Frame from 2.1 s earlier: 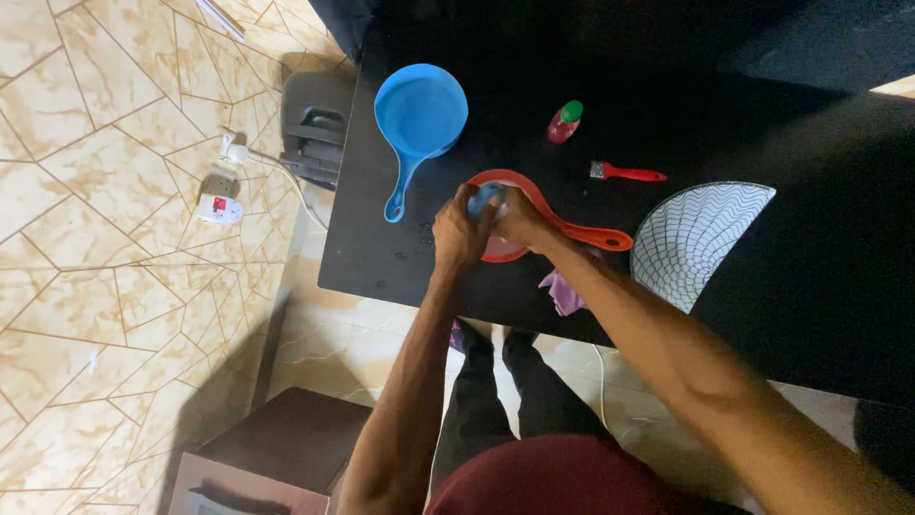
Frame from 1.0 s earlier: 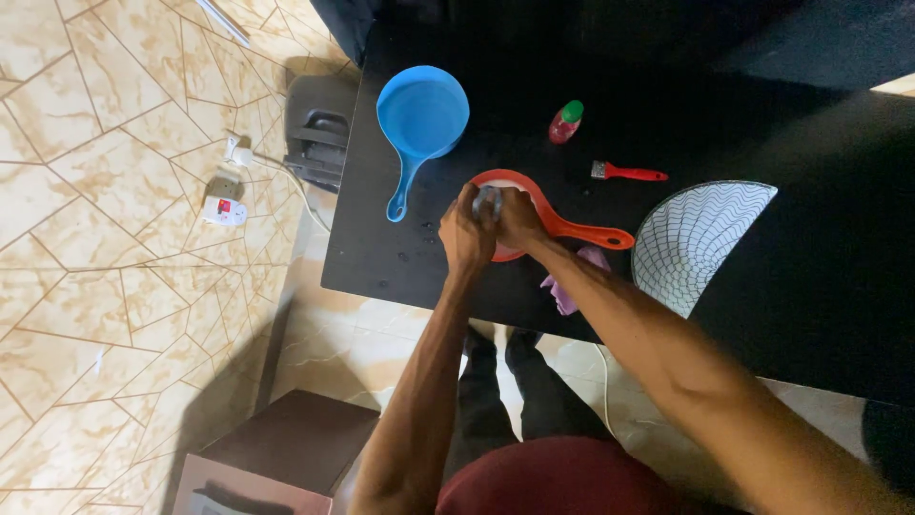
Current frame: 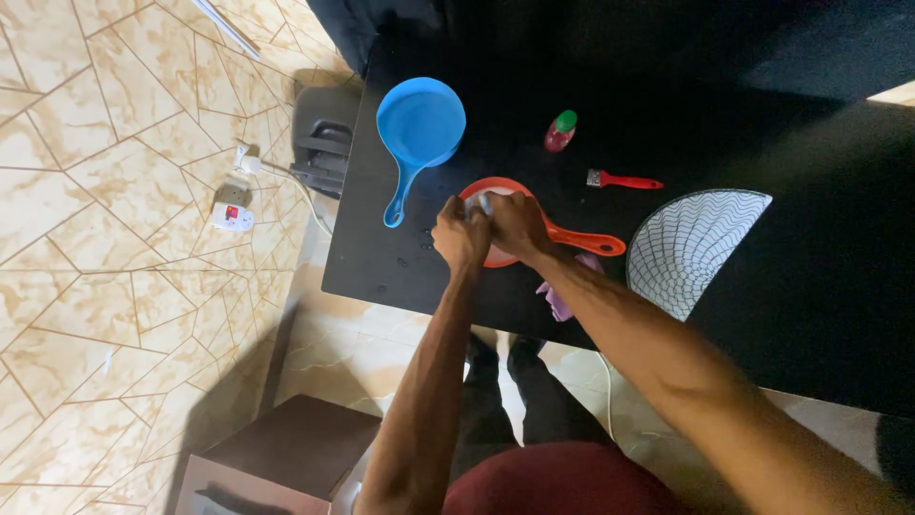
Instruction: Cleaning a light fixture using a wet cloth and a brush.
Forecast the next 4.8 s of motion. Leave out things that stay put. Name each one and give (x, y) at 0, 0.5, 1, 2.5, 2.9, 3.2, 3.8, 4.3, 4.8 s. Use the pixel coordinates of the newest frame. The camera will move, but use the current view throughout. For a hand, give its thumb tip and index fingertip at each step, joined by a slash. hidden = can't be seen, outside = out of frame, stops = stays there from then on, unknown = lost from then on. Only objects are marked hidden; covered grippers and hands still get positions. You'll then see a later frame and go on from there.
blue cleaning cloth: (479, 206) (493, 205) (505, 208) (223, 242) (95, 277) (7, 306) (220, 242) (229, 213) (190, 193)
left hand: (473, 205)/(468, 209) (476, 198)/(471, 193) (502, 218)/(478, 179) (219, 299)/(154, 183) outside outside (162, 270)/(161, 278) (176, 221)/(176, 222) (136, 214)/(102, 186)
right hand: (479, 220)/(482, 205) (487, 229)/(478, 187) (523, 186)/(519, 171) (155, 98)/(127, 103) outside (62, 261)/(33, 226) (214, 170)/(201, 161) (246, 204)/(225, 170) (194, 141)/(175, 126)

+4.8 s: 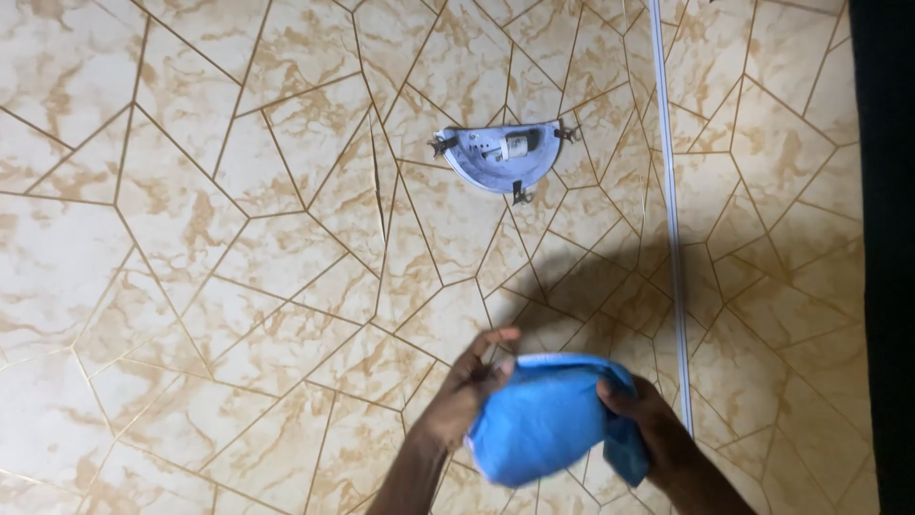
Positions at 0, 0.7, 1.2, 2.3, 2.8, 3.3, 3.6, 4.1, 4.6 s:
blue cleaning cloth: (550, 418) (514, 360) (581, 374) (568, 326) (544, 220) (517, 187) (519, 194) (493, 183) (498, 169)
left hand: (514, 367)/(519, 337) (504, 329)/(506, 291) (490, 273)/(481, 260) (597, 344)/(590, 295) (454, 196)/(437, 171) (447, 213)/(439, 171) (444, 210)/(439, 176) stops
right hand: (601, 386)/(584, 381) (584, 313)/(586, 327) (541, 308)/(540, 298) (576, 307)/(558, 299) (544, 198)/(545, 193) (473, 180)/(469, 163) (482, 185)/(477, 155) (487, 186)/(478, 173) (476, 174)/(470, 160)

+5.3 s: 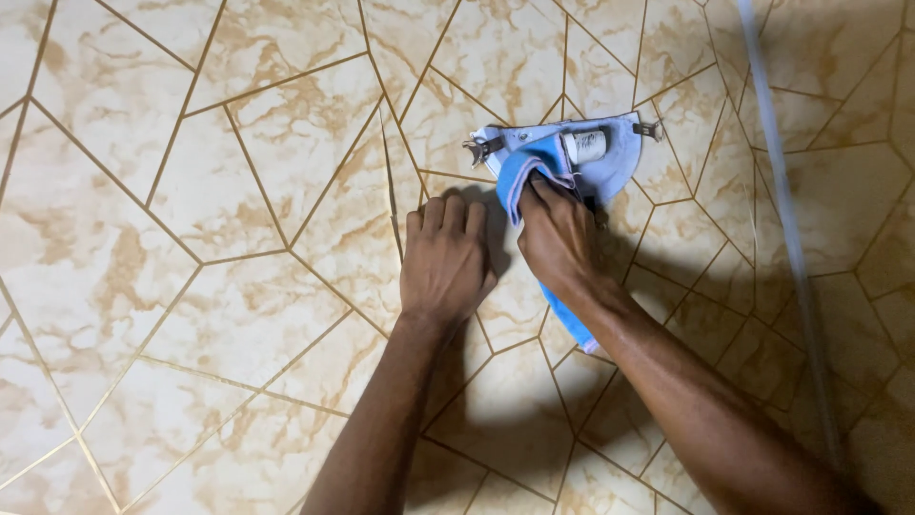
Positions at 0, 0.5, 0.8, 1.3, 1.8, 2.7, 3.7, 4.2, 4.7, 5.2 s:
blue cleaning cloth: (543, 215) (553, 232) (564, 222) (566, 222) (556, 219) (526, 218) (613, 267) (664, 238) (627, 219) (643, 232)
left hand: (485, 252)/(474, 222) (486, 259)/(475, 219) (485, 261)/(479, 209) (487, 256)/(477, 209) (486, 255)/(481, 210) (487, 247)/(474, 216) (485, 261)/(471, 204) stops
right hand: (534, 217)/(521, 197) (544, 236)/(532, 208) (535, 234)/(528, 212) (554, 232)/(542, 199) (552, 222)/(536, 186) (504, 186)/(502, 140) (623, 226)/(620, 201) (661, 219)/(641, 199) (635, 216)/(600, 185) (641, 216)/(604, 184)

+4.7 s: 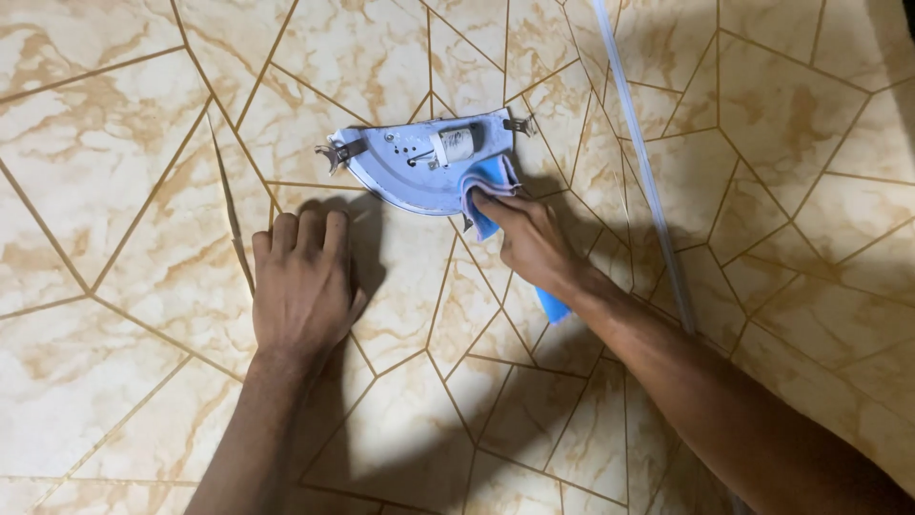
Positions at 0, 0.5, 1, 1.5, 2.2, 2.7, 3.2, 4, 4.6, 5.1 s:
blue cleaning cloth: (508, 222) (523, 233) (477, 223) (468, 238) (525, 287) (520, 255) (517, 262) (526, 269) (526, 272) (530, 255)
right hand: (515, 218)/(479, 189) (520, 218)/(482, 188) (471, 222)/(438, 199) (462, 237)/(423, 208) (524, 245)/(509, 225) (495, 195)/(494, 188) (517, 187)/(498, 168) (502, 194)/(471, 174) (502, 214)/(463, 184) (518, 187)/(508, 160)

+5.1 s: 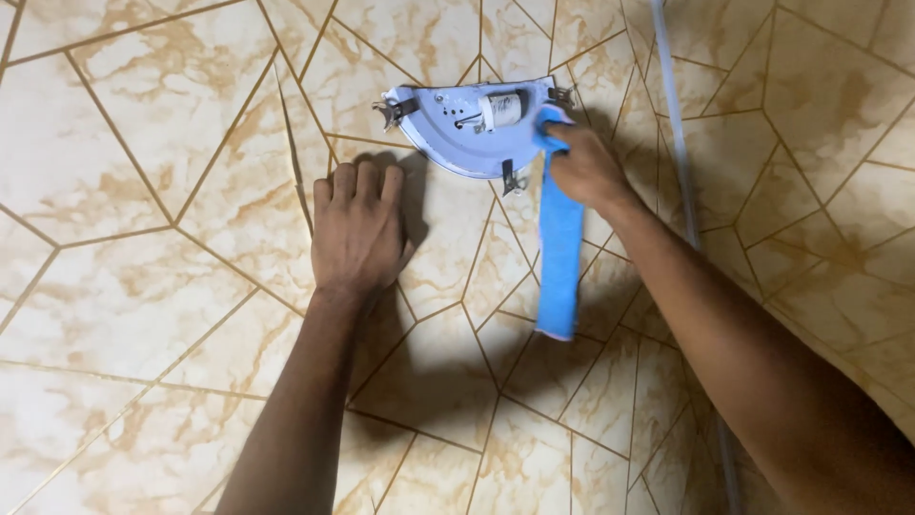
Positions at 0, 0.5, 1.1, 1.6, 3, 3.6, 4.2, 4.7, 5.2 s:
blue cleaning cloth: (560, 225) (595, 245) (571, 346) (543, 374) (538, 254) (525, 252) (556, 229) (569, 225) (553, 250)
left hand: (404, 230)/(391, 182) (409, 217)/(394, 182) (503, 264)/(512, 246) (479, 282)/(501, 281) (443, 242)/(429, 213) (442, 243)/(430, 220) (443, 243)/(426, 209) (442, 237)/(426, 210) (444, 225)/(426, 214)
right hand: (555, 157)/(546, 129) (593, 153)/(569, 169) (555, 221)/(534, 211) (562, 261)/(563, 200) (508, 189)/(502, 175) (513, 196)/(503, 173) (548, 180)/(521, 153) (546, 174)/(509, 149) (544, 197)/(513, 171)

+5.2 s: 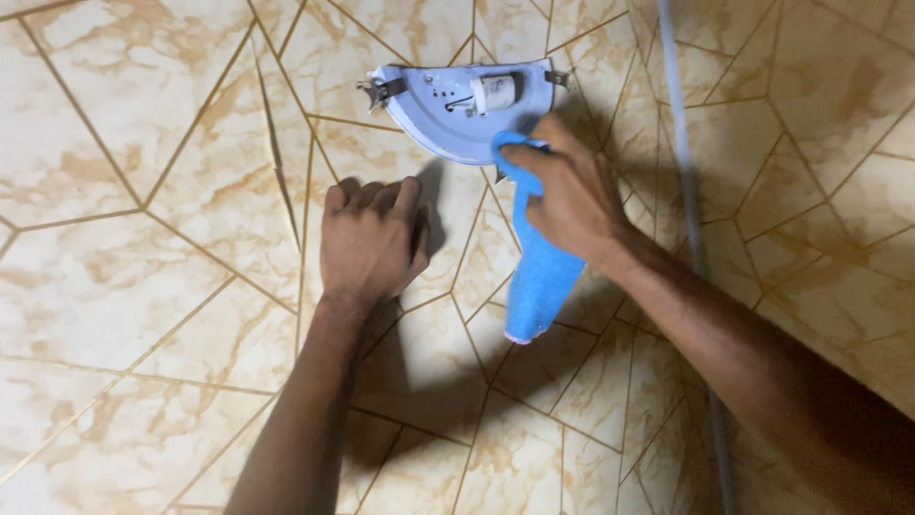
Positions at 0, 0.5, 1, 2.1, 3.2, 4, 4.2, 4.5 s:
blue cleaning cloth: (540, 240) (507, 236) (464, 228) (464, 213) (462, 210) (456, 193) (459, 176) (467, 174)
left hand: (425, 213)/(406, 200) (422, 213)/(407, 200) (417, 225)/(407, 194) (423, 231)/(411, 204) (422, 239)/(411, 199) stops
right hand: (531, 185)/(499, 156) (478, 168)/(478, 162) (428, 138)/(435, 135) (423, 143)/(403, 108) (417, 133)/(404, 113) (430, 102)/(412, 83) (426, 92)/(407, 74) (427, 87)/(405, 72)

